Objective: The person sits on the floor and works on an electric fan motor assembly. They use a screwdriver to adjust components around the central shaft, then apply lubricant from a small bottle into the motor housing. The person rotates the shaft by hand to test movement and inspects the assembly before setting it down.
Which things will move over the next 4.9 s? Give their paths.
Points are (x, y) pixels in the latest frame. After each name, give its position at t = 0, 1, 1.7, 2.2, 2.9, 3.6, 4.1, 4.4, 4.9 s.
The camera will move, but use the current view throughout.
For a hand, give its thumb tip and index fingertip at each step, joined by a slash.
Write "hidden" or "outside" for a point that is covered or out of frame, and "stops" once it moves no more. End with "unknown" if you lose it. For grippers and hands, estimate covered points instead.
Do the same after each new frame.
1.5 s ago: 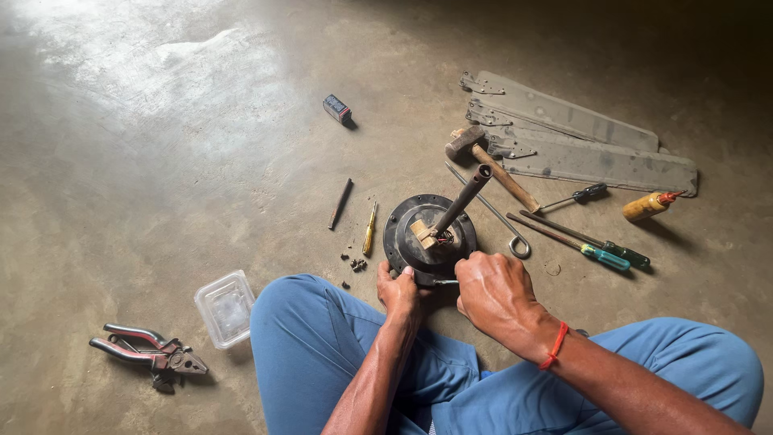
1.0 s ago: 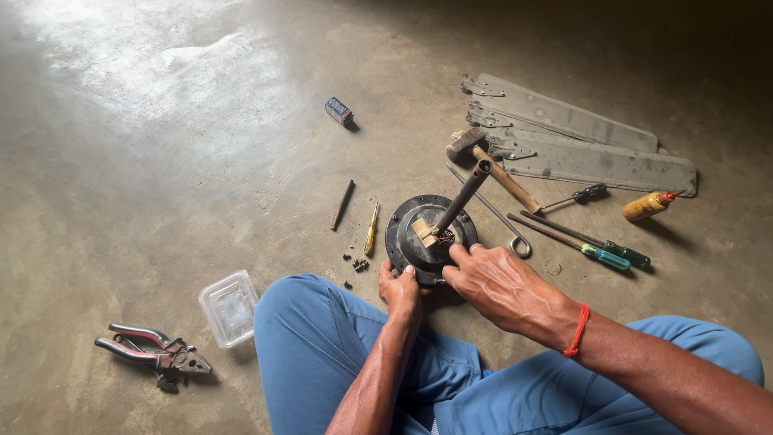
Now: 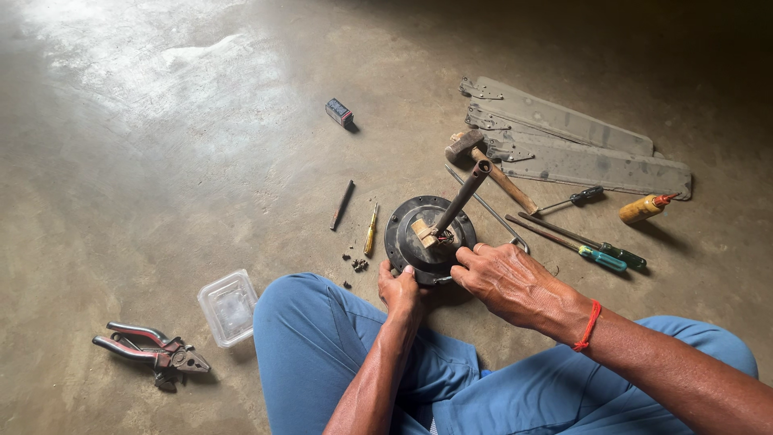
right hand: (478, 281)/(472, 277) (462, 276)/(466, 271) (468, 289)/(472, 287) (458, 289)/(464, 287) (472, 282)/(470, 278) (468, 282)/(477, 283) (471, 284)/(478, 281) (467, 278)/(477, 276) (475, 281)/(472, 271)

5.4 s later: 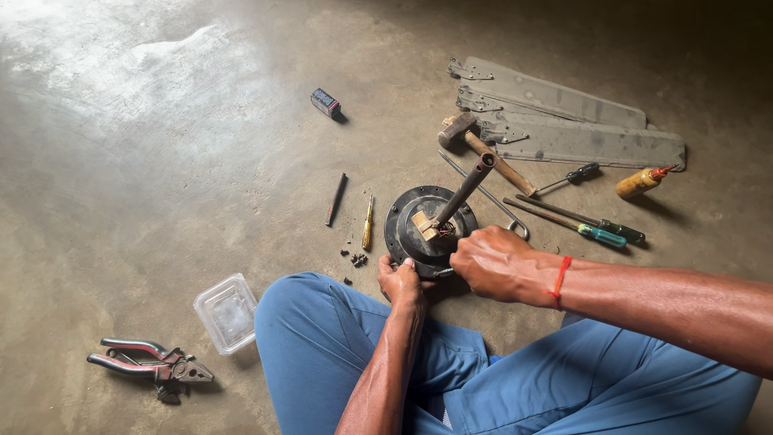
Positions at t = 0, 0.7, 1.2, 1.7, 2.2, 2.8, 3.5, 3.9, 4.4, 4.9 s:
screwdriver with silver shaft: (448, 272) (456, 269) (508, 258) (503, 254) (500, 255) (491, 258) (469, 267) (461, 269) (462, 274) (453, 273)
left hand: (408, 257)/(403, 252) (408, 258)/(403, 253) (396, 256)/(378, 252) (419, 269)/(407, 257) (416, 266)/(397, 264) (417, 263)/(406, 263) (419, 266)/(408, 269) (419, 268)/(408, 269) (424, 270)/(415, 274) (424, 267)/(413, 268)
right hand: (476, 269)/(478, 268) (474, 270)/(477, 265) (525, 262)/(533, 260) (518, 260)/(528, 256) (517, 263)/(523, 257) (509, 262)/(513, 257) (503, 266)/(490, 261) (498, 268)/(483, 265) (501, 286)/(481, 268) (477, 275)/(477, 271)

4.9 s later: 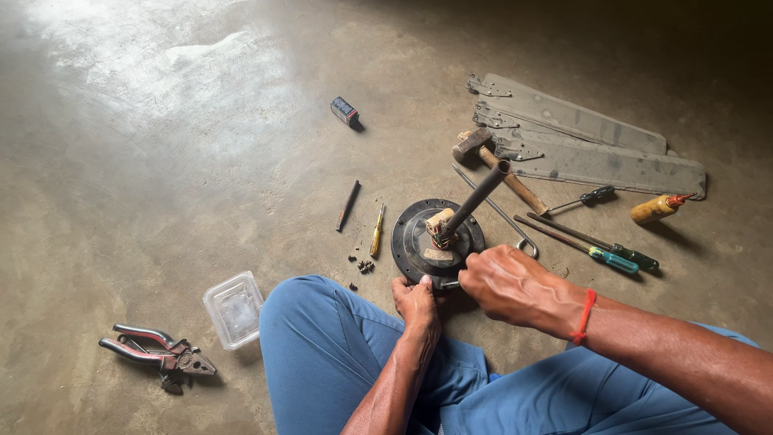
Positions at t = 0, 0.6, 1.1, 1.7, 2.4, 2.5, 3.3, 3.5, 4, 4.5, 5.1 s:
right hand: (478, 288)/(479, 284) (479, 268)/(473, 260) (480, 271)/(474, 264) (480, 276)/(483, 274) (480, 277)/(477, 270) (483, 277)/(478, 269) (480, 275)/(476, 270) (478, 277)/(476, 272) (467, 292)/(468, 285) (480, 285)/(470, 266) (477, 290)/(478, 281)

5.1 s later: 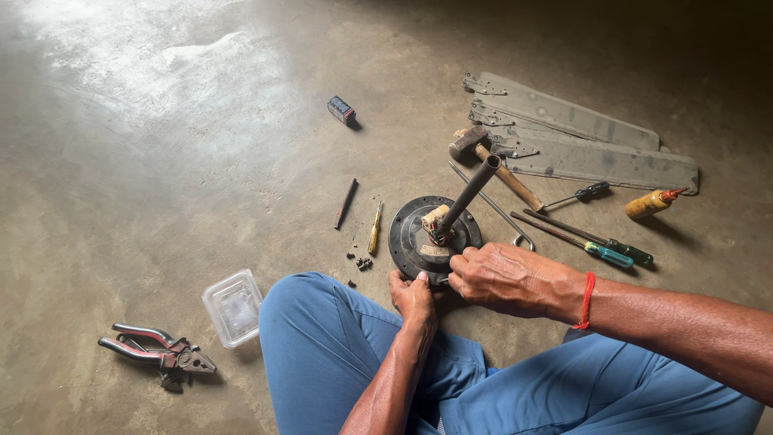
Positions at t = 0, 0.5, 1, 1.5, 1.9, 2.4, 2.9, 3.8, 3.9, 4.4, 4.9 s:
screwdriver with silver shaft: (444, 280) (461, 276) (460, 278) (460, 277) (461, 276) (444, 284) (460, 280) (462, 278) (461, 279) (461, 279) (451, 284)
right hand: (473, 286)/(474, 278) (476, 269)/(476, 263) (483, 291)/(472, 265) (483, 289)/(474, 264) (485, 293)/(474, 263) (473, 287)/(471, 282) (473, 281)/(479, 262) (484, 285)/(480, 269) (485, 286)/(480, 269) (483, 290)/(482, 273) (479, 296)/(482, 293)

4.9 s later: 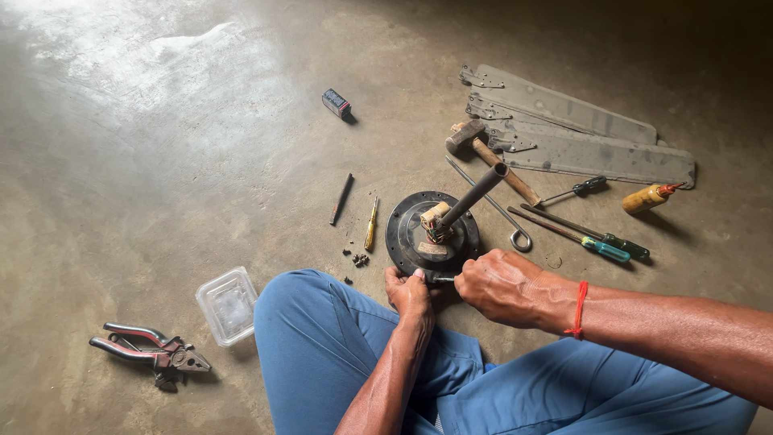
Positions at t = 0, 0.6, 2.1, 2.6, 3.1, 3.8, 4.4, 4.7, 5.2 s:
right hand: (476, 291)/(480, 288) (463, 286)/(470, 256) (464, 286)/(469, 282) (466, 280)/(467, 264) (482, 277)/(472, 268) (472, 285)/(474, 272) (476, 280)/(472, 274) (467, 284)/(472, 280) (466, 278)/(468, 274)

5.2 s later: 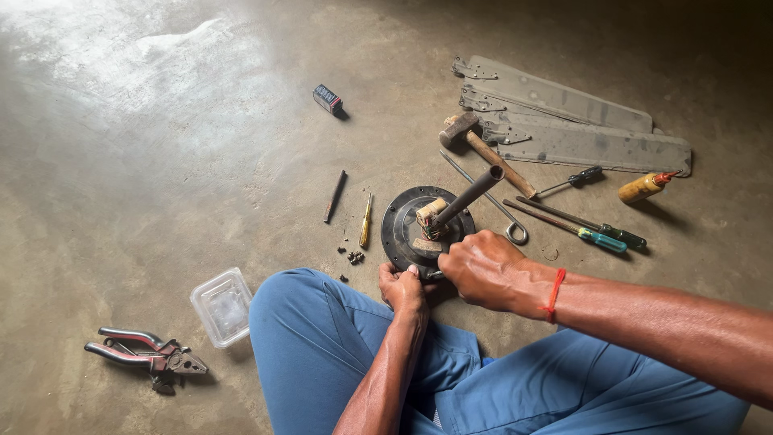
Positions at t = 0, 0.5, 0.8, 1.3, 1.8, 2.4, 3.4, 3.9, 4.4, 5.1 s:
screwdriver with silver shaft: (437, 273) (442, 274) (440, 274) (436, 275) (438, 275) (441, 276) (503, 256) (496, 256) (477, 266) (472, 267)
left hand: (411, 265)/(405, 263) (413, 265)/(404, 260) (412, 266)/(403, 263) (412, 266)/(403, 262) (412, 269)/(404, 265) (411, 267)/(404, 263) (407, 267)/(391, 260) (422, 272)/(412, 269) (426, 268)/(414, 263) (428, 268)/(418, 265)
right hand: (462, 272)/(463, 268) (461, 280)/(467, 269) (459, 281)/(468, 280) (461, 276)/(467, 275) (458, 273)/(463, 271) (464, 276)/(468, 274) (517, 263)/(527, 259) (510, 263)/(517, 260) (493, 272)/(499, 272) (491, 277)/(499, 274)

